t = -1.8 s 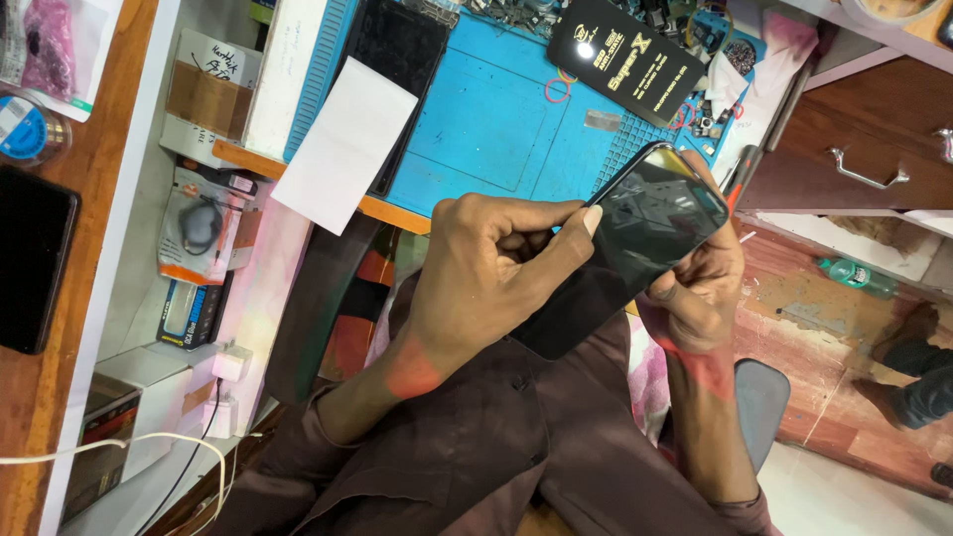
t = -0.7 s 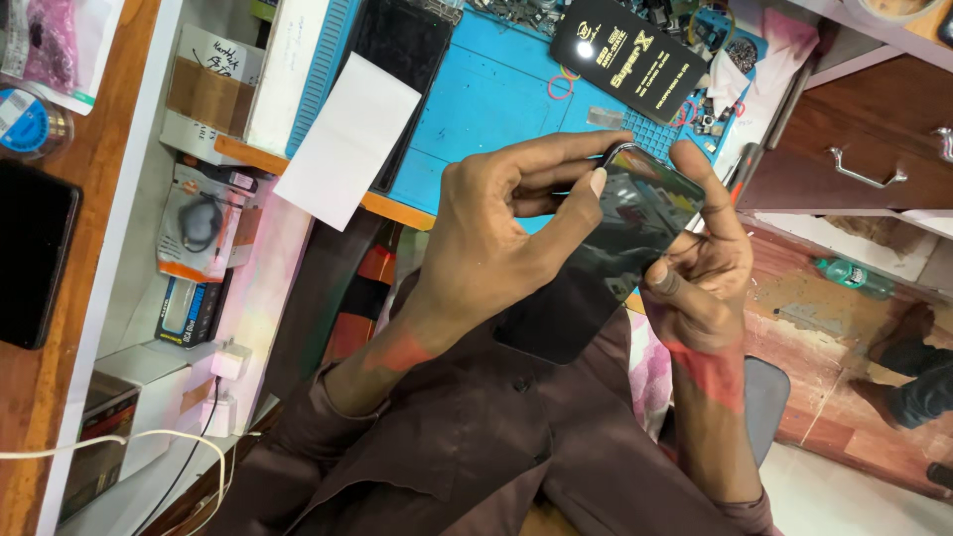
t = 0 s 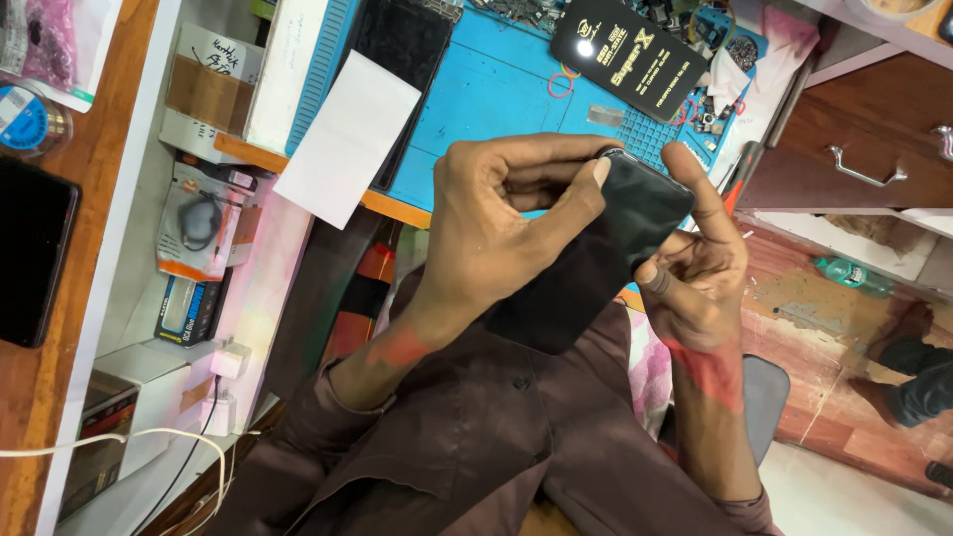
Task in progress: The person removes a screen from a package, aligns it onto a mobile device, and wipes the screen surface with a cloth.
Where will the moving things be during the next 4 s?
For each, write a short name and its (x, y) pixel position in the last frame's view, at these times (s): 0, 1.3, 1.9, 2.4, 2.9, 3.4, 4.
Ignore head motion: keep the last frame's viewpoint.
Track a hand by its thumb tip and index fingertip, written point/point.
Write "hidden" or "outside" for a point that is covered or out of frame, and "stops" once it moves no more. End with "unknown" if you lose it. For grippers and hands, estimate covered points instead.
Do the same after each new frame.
black smartphone: (590, 253) (567, 250) (560, 252) (572, 271) (592, 232) (507, 211) (517, 239)
left hand: (602, 169)/(609, 141) (629, 186)/(557, 169) (633, 193)/(552, 170) (577, 181)/(606, 128) (570, 229)/(574, 169) (559, 241)/(533, 155) (610, 345)/(549, 197)
right hand: (635, 267)/(678, 158) (606, 260)/(640, 156) (595, 261)/(627, 155) (619, 267)/(633, 168) (639, 241)/(678, 152) (631, 251)/(610, 186) (678, 254)/(649, 195)

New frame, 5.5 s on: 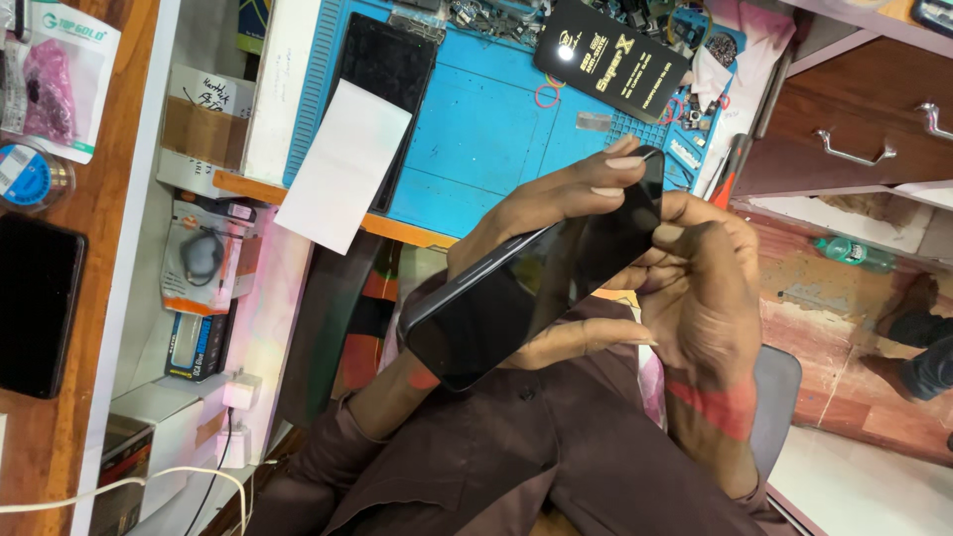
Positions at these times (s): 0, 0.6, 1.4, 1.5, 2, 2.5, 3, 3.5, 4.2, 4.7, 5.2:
black smartphone: (533, 271) (513, 252) (530, 288) (533, 293) (544, 299) (543, 302) (511, 286) (509, 307) (520, 327) (526, 331) (528, 335)
left hand: (642, 348)/(604, 197) (617, 348)/(565, 192) (630, 318)/(603, 234) (633, 309)/(611, 237) (633, 300)/(622, 242) (629, 306)/(619, 250) (602, 354)/(591, 223) (607, 382)/(591, 251) (620, 376)/(614, 270) (626, 377)/(618, 271) (624, 369)/(615, 272)
right hand: (691, 210)/(635, 213) (689, 251)/(631, 192) (676, 227)/(636, 238) (679, 226)/(632, 237) (692, 219)/(648, 218) (691, 216)/(647, 222) (729, 235)/(653, 215) (685, 247)/(648, 221) (678, 241)/(647, 229) (672, 240)/(641, 235) (667, 241)/(640, 236)

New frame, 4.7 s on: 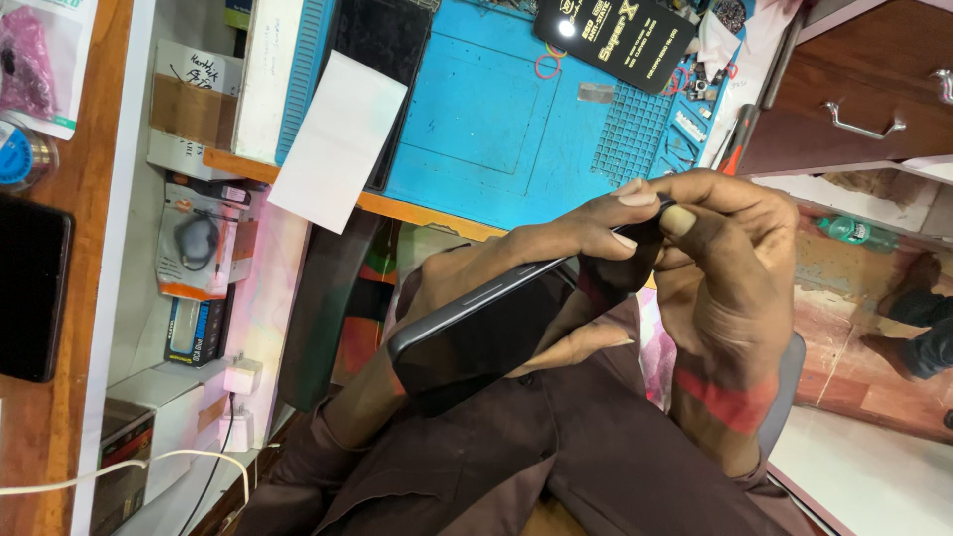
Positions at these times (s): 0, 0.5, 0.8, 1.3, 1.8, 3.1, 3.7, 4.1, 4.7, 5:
black smartphone: (526, 308) (527, 313) (515, 288) (594, 271) (603, 274) (573, 249) (574, 250) (574, 251) (569, 251) (576, 259)
left hand: (629, 352)/(622, 240) (627, 345)/(619, 242) (622, 353)/(598, 213) (540, 186)/(555, 124) (619, 190)/(646, 131) (599, 153)/(600, 114) (605, 155)/(601, 116) (604, 158)/(602, 118) (594, 154)/(593, 125) (598, 174)/(596, 146)
right hand: (677, 214)/(645, 209) (671, 215)/(644, 210) (664, 225)/(634, 183) (673, 226)/(661, 184) (667, 204)/(657, 158) (626, 181)/(613, 145) (626, 183)/(612, 146) (624, 186)/(612, 149) (670, 189)/(635, 156) (664, 192)/(635, 164)

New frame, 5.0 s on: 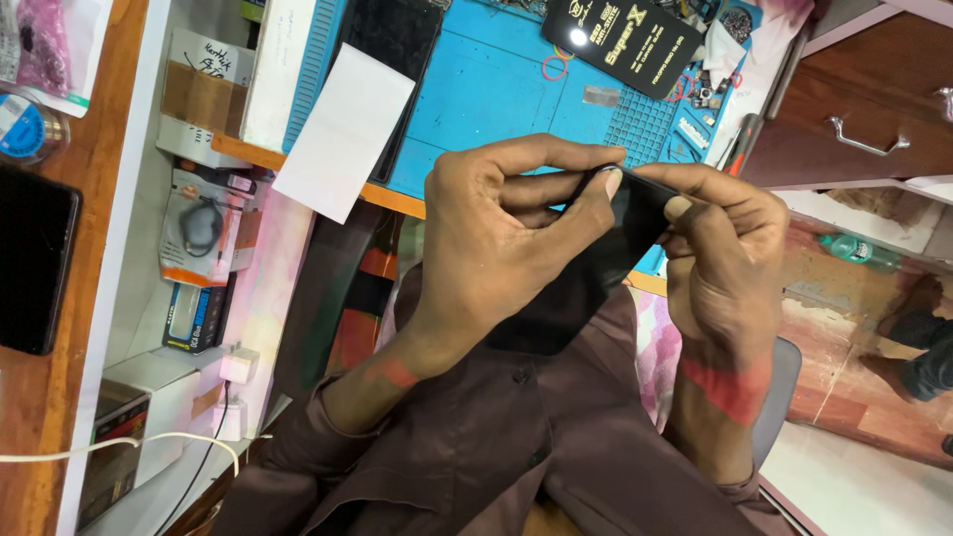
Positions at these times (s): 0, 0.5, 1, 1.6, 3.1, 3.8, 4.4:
black smartphone: (584, 268) (584, 272) (589, 276) (587, 277) (538, 206) (548, 232) (525, 184)
small white cloth: (722, 52) (722, 52) (722, 52) (722, 52) (687, 106) (562, 143) (478, 277)
left hand: (611, 185)/(610, 157) (613, 189)/(613, 165) (617, 208)/(627, 175) (609, 206)/(619, 174) (478, 112)/(572, 84) (531, 139)/(593, 142) (449, 83)/(556, 25)
right hand: (674, 205)/(646, 176) (671, 201)/(646, 181) (684, 220)/(660, 196) (673, 219)/(653, 187) (694, 128)/(699, 109) (578, 177)/(555, 168) (553, 169)/(588, 130)

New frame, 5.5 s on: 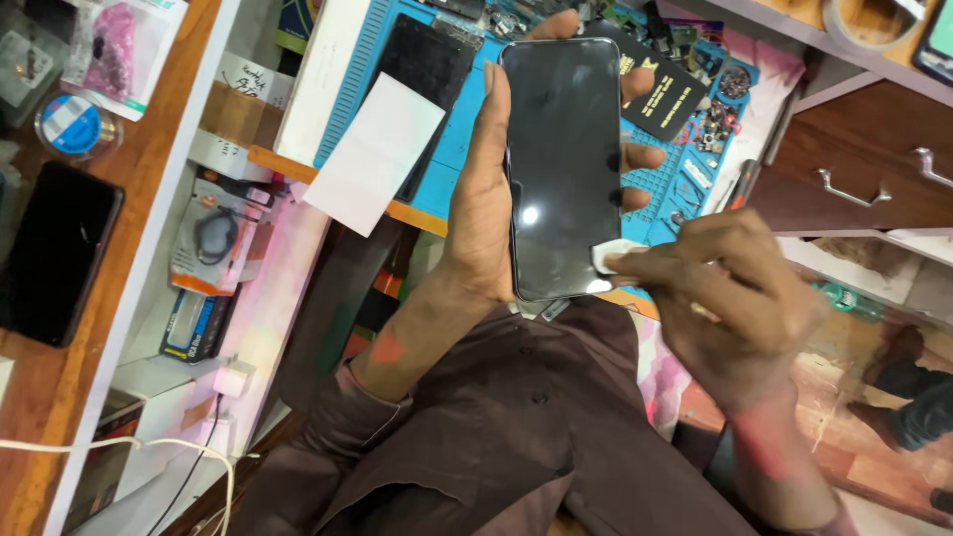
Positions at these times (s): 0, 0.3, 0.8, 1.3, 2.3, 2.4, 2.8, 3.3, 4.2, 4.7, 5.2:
black smartphone: (563, 170) (573, 169) (586, 199) (579, 216) (587, 293) (585, 298) (565, 326) (564, 334) (684, 216) (680, 181) (672, 173)
small white cloth: (615, 256) (615, 261) (598, 178) (544, 220) (662, 222) (648, 227) (625, 249) (634, 265) (618, 176) hidden hidden
left hand: (482, 79)/(561, 53) (485, 80)/(571, 46) (505, 98)/(614, 63) (485, 117)/(618, 95) (581, 203)/(632, 140) (576, 211)/(624, 141) (568, 225)/(615, 177) (576, 237)/(620, 186) (685, 294)/(758, 197) (689, 235)/(823, 194) (718, 205)/(858, 168)
right hand: (635, 266)/(627, 257) (630, 271)/(615, 258) (583, 199)/(580, 189) (569, 232)/(551, 219) (646, 221)/(661, 170) (635, 224)/(634, 182) (614, 244)/(601, 226) (621, 267)/(610, 240) (751, 200)/(777, 160) (699, 302)/(732, 277) (712, 293)/(746, 288)

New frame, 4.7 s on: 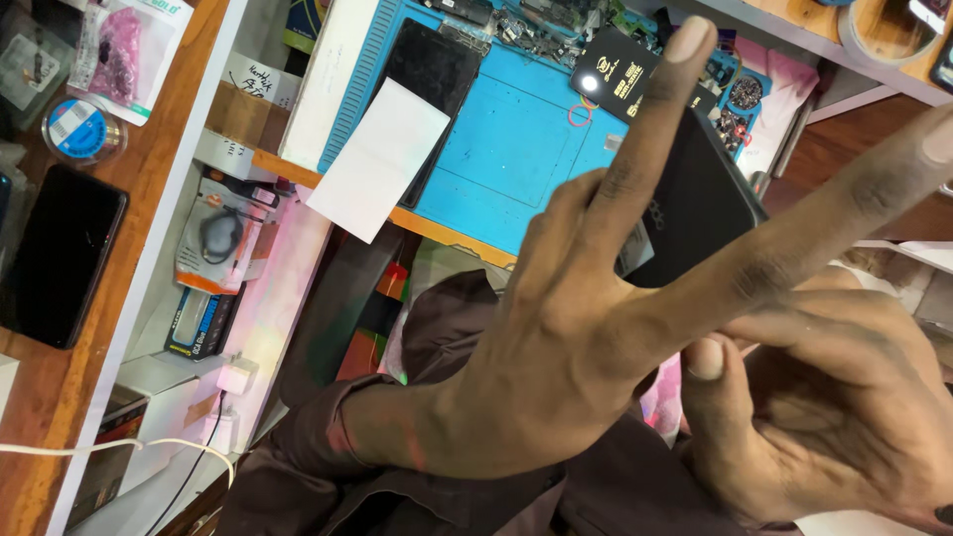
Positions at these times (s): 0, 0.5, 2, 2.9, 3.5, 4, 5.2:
black smartphone: (685, 208) (677, 199) (673, 167) (650, 165) (655, 162) (648, 161) (599, 302)
left hand: (694, 261)/(832, 236) (725, 230)/(870, 207) (702, 256)/(786, 227) (700, 254)/(768, 201) (714, 253)/(767, 196) (743, 233)/(783, 127) (577, 182)/(676, 152)
right hand: (703, 327)/(737, 304) (717, 319)/(752, 315) (865, 279)/(812, 315) (652, 299)/(695, 289) (661, 281)/(701, 273) (624, 296)/(660, 269) (702, 216)/(650, 200)

